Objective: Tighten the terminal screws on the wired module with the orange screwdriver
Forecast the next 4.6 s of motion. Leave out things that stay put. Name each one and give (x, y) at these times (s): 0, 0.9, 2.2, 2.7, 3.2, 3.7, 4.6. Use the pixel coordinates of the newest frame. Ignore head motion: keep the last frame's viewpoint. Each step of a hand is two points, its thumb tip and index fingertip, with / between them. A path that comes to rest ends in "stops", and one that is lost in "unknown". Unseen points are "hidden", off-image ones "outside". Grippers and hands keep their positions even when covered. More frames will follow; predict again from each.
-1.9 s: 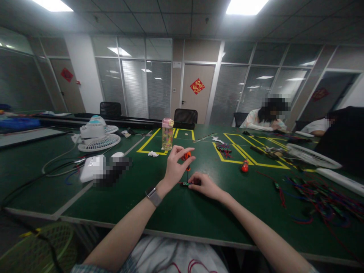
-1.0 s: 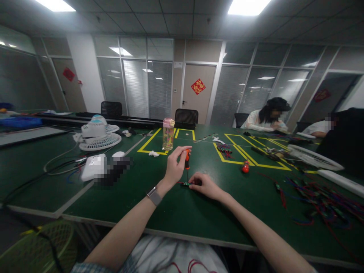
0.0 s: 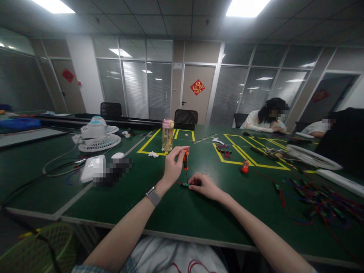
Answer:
left hand: (185, 151)/(190, 148) (188, 152)/(191, 151) (189, 154)/(192, 151) (187, 153)/(192, 148) (186, 154)/(193, 147) (188, 155)/(194, 149) (191, 156)/(193, 151)

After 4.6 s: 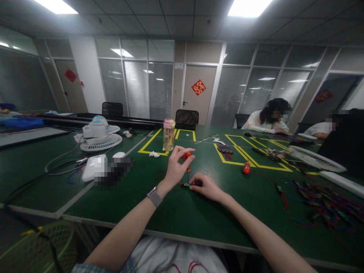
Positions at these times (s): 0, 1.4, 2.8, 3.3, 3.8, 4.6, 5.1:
left hand: (193, 156)/(194, 151) (191, 155)/(193, 150) (189, 154)/(192, 149) (184, 152)/(190, 145) (187, 153)/(192, 147) (189, 155)/(192, 148) (190, 155)/(193, 148)

